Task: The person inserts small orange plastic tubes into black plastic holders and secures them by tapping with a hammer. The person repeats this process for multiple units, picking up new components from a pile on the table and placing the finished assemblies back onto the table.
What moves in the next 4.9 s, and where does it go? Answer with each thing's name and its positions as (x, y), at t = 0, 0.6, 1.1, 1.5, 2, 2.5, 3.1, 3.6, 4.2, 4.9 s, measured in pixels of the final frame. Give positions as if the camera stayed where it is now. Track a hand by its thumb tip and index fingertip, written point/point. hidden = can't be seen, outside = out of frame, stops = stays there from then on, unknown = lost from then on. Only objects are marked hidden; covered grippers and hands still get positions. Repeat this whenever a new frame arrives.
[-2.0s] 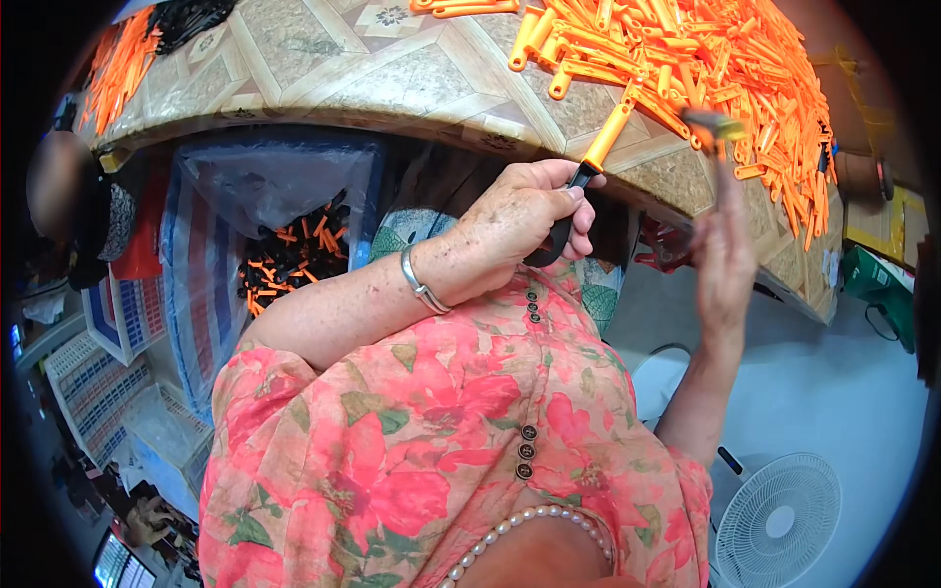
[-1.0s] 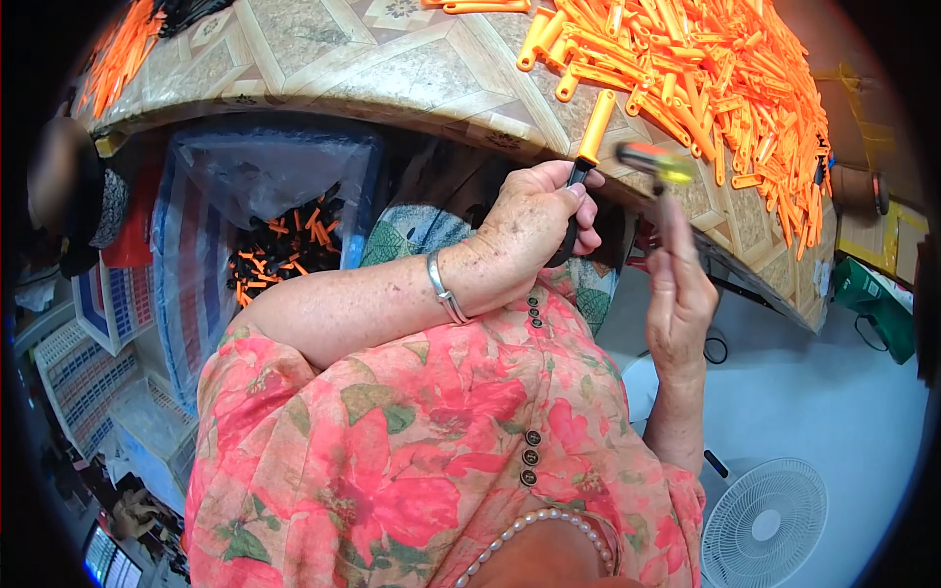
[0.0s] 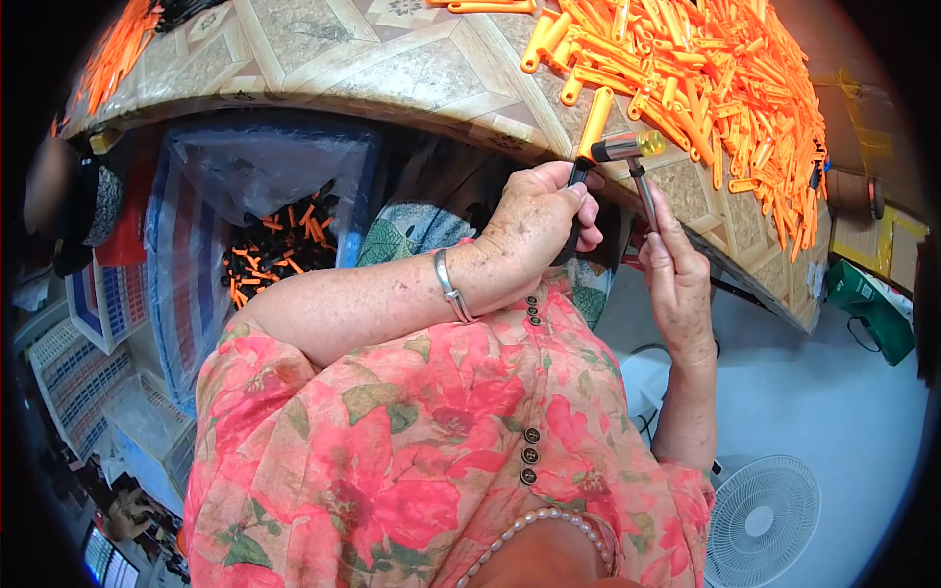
small hammer with black grip and yellow tip: (648, 206) (635, 216) (716, 208) (673, 203) (644, 217) (775, 176) (767, 162) (765, 172) stops
black utensil with orange handle: (582, 163) (579, 162) (581, 164) (581, 163) (577, 161) (612, 162) (328, 166) hidden hidden hidden
left hand: (586, 187)/(601, 189) (583, 186)/(600, 189) (584, 186)/(599, 189) (585, 184)/(600, 188) (581, 187)/(597, 191) (612, 185)/(634, 150) (333, 172)/(359, 167) (228, 170)/(209, 154) outside outside
right hand: (652, 240)/(655, 183) (641, 240)/(637, 189) (700, 237)/(722, 184) (655, 237)/(665, 182) (640, 245)/(643, 190) (767, 202)/(788, 178) (732, 186)/(747, 164) (734, 190)/(740, 169) (733, 195)/(736, 177) (730, 192)/(733, 175)

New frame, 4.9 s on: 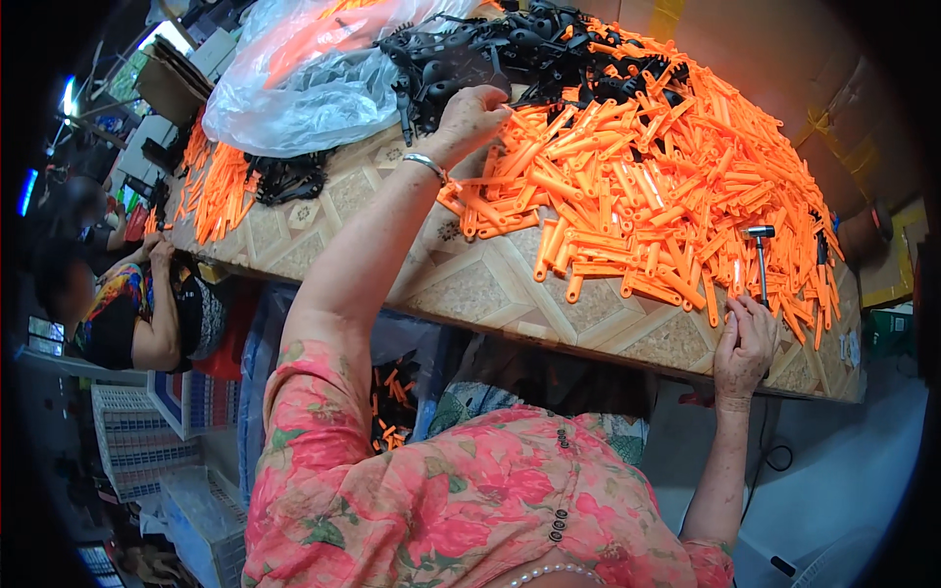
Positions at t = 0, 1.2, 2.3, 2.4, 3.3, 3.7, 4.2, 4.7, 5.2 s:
black pasta spoon head: hidden hidden (590, 144) (638, 220) (618, 384) (591, 328) (577, 314) (567, 303) (568, 298)
left hand: (512, 112)/(507, 103) (571, 95)/(574, 91) (530, 168)/(537, 154) (562, 221)/(571, 212) (596, 407)/(588, 389) (589, 361)/(597, 336) (576, 338)/(585, 315) (571, 334)/(580, 318) (575, 329)/(583, 310)
right hand: (734, 319)/(735, 302) (736, 317)/(735, 304) (736, 317)/(740, 303) (736, 316)/(740, 299) (617, 357)/(619, 346) (681, 303)/(695, 278) (694, 304)/(701, 293) (728, 284)/(739, 260) (685, 271)/(697, 267)

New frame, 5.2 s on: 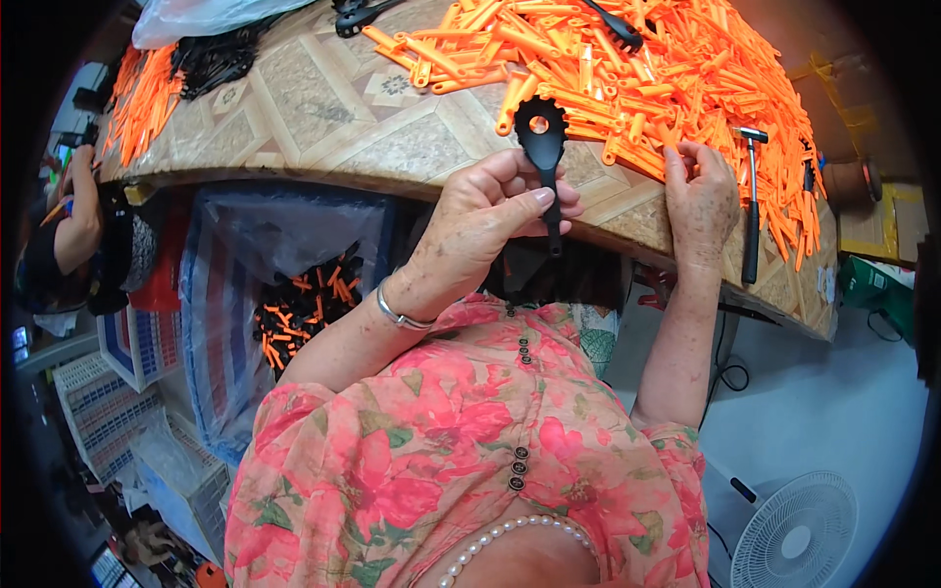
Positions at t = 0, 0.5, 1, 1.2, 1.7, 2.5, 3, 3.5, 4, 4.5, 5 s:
black pasta spoon head: (544, 151) (552, 198) (532, 255) (536, 272) (590, 262) (577, 261) (570, 261) (563, 270) (556, 269) (552, 276) (549, 282)
orange plastic handle half: (672, 144) (631, 202) (618, 191) (625, 205) (620, 230) (595, 249) (611, 266) (594, 271) (589, 272) (605, 294) (598, 281)
left hand: (553, 186)/(560, 169) (582, 222)/(589, 211) (576, 244)/(592, 233) (574, 279)/(601, 266) (581, 269)/(603, 249) (573, 250)/(557, 246) (566, 270)/(566, 266) (567, 291)/(568, 264) (569, 288)/(554, 264) (555, 302)/(554, 285) (564, 296)/(548, 280)
right hand: (670, 151)/(682, 151) (631, 209)/(626, 206) (617, 221)/(634, 217) (623, 234)/(641, 229) (617, 247)/(628, 241) (599, 264)/(598, 233) (617, 276)/(613, 249) (602, 282)/(596, 253) (596, 285)/(590, 256) (586, 292)/(592, 291) (588, 274)/(590, 271)

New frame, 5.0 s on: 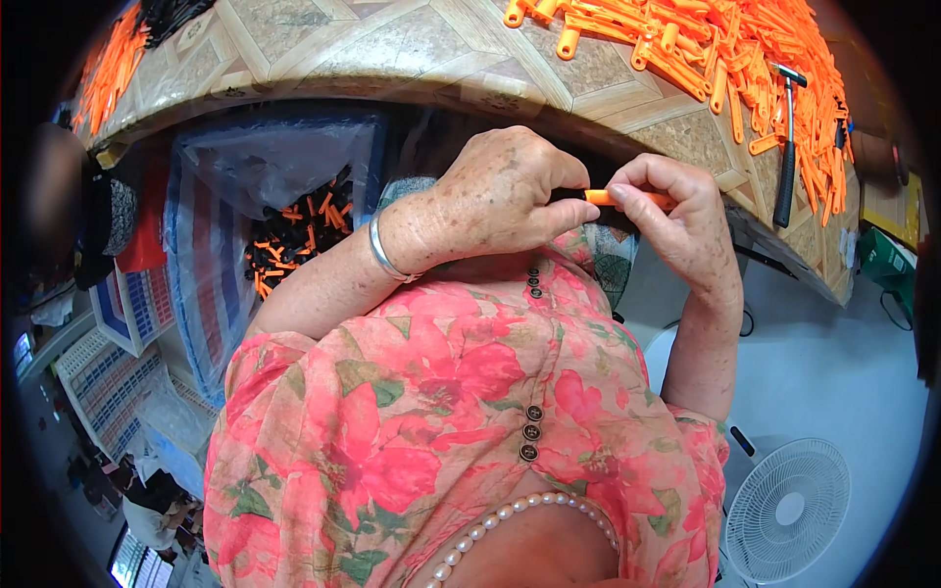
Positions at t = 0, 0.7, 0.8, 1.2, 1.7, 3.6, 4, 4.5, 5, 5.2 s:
small hammer with black grip and yellow tip: (790, 141) (790, 141) (790, 141) (790, 141) (790, 141) (646, 194) (643, 186) (644, 180) (670, 171) (637, 180)
black pasta spoon head: (568, 196) (527, 231) (522, 226) (531, 218) (581, 205) (545, 197) stops
orange plastic handle half: (625, 198) (613, 170) (615, 150) (613, 125) (620, 202) (577, 79) (576, 76) stops
left hand: (585, 213)/(566, 193) (584, 191)/(611, 203) (580, 187)/(606, 191) (585, 175)/(604, 170) (586, 222)/(586, 199) (573, 127)/(591, 149) stops
right hand: (614, 190)/(615, 187) (623, 155)/(618, 155) (637, 125)/(632, 115) (701, 165)/(705, 135) (614, 212)/(615, 185) (657, 239)/(652, 183) (652, 233)/(647, 177) (656, 232)/(650, 175) (663, 225)/(664, 170) (648, 228)/(643, 173)

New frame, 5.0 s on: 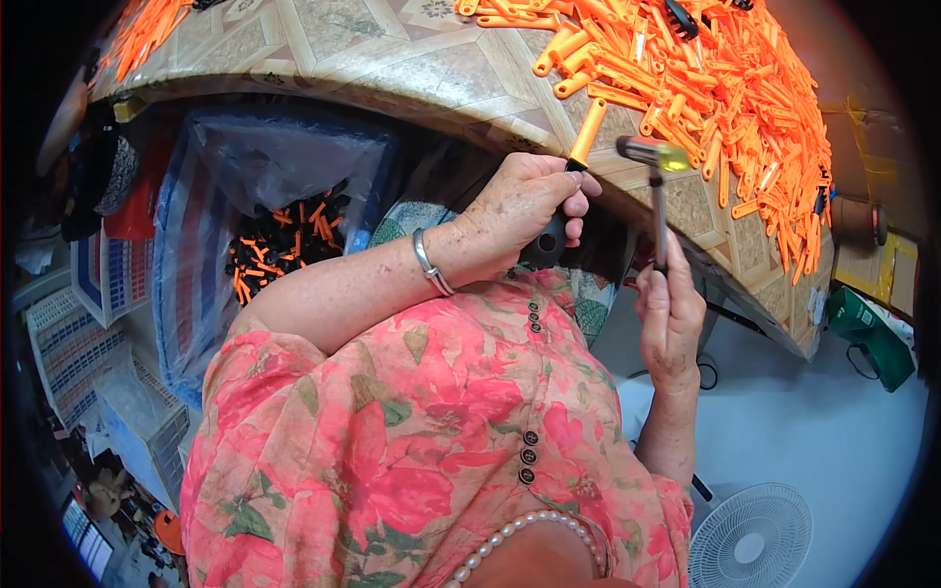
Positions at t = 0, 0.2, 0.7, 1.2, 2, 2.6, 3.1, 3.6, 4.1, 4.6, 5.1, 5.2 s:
small hammer with black grip and yellow tip: (659, 228) (629, 233) (708, 206) (790, 197) (783, 207) stops
black pasta spoon head: (548, 235) (548, 236) (540, 229) (558, 237) (531, 219) (523, 217) (529, 223) (530, 227) (528, 232) (524, 246) (505, 260) (503, 265)
orange plastic handle half: (588, 131) (586, 130) (590, 135) (634, 153) (590, 116) (575, 115) (584, 120) (586, 122) (590, 130) (605, 160) (615, 189) (616, 202)
orange plastic handle cover half: hidden hidden hidden hidden hidden (669, 107) (722, 157) (700, 159) (694, 166) (663, 173) (604, 216) (604, 226)
left hand: (582, 174)/(596, 193) (580, 176)/(595, 195) (570, 161)/(591, 194) (608, 196)/(613, 207) (575, 162)/(592, 162) (564, 161)/(581, 161) (571, 169)/(587, 166) (573, 169)/(588, 169) (573, 174)/(589, 176) (584, 199)/(595, 200) (588, 211)/(581, 233) (586, 229)/(578, 246)
right hand: (646, 276)/(652, 226) (632, 277)/(634, 228) (693, 244)/(710, 203) (770, 205)/(789, 182) (640, 94)/(659, 71) (680, 118)/(682, 100) (742, 172)/(719, 135) (714, 174)/(710, 160) (701, 178)/(707, 162) (672, 192)/(668, 161) (620, 235)/(618, 199) (617, 246)/(613, 207)

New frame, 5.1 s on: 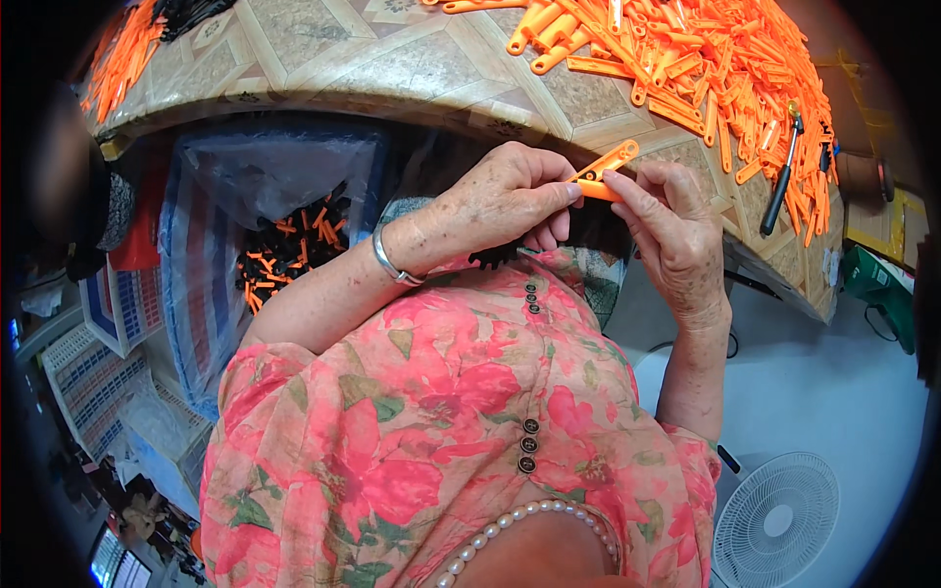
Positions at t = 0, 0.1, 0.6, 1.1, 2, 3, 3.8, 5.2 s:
small hammer with black grip and yellow tip: (787, 166) (787, 166) (787, 166) (787, 166) (787, 166) (789, 163) (652, 206) (799, 182)
black pasta spoon head: (503, 247) (501, 252) (500, 267) (497, 269) hidden (524, 229) (547, 222) (269, 231)
orange plastic handle half: (609, 162) (611, 175) (614, 203) (595, 211) (610, 235) (579, 128) (597, 120) (215, 206)
orange plastic handle cover half: (600, 191) (601, 201) (612, 222) (603, 221) (610, 230) (581, 125) (598, 116) (212, 203)
left hand: (582, 187)/(579, 211) (582, 206)/(577, 225) (581, 239)/(583, 238) (574, 241)/(578, 231) (578, 237)/(572, 228) (571, 156)/(579, 167) (583, 166)/(590, 187) (239, 208)/(249, 201)
right hand: (620, 209)/(613, 172) (618, 221)/(608, 181) (628, 235)/(621, 203) (620, 229)/(610, 200) (605, 240)/(610, 208) (769, 175)/(792, 165) (654, 255)/(662, 203) (780, 205)/(802, 187)

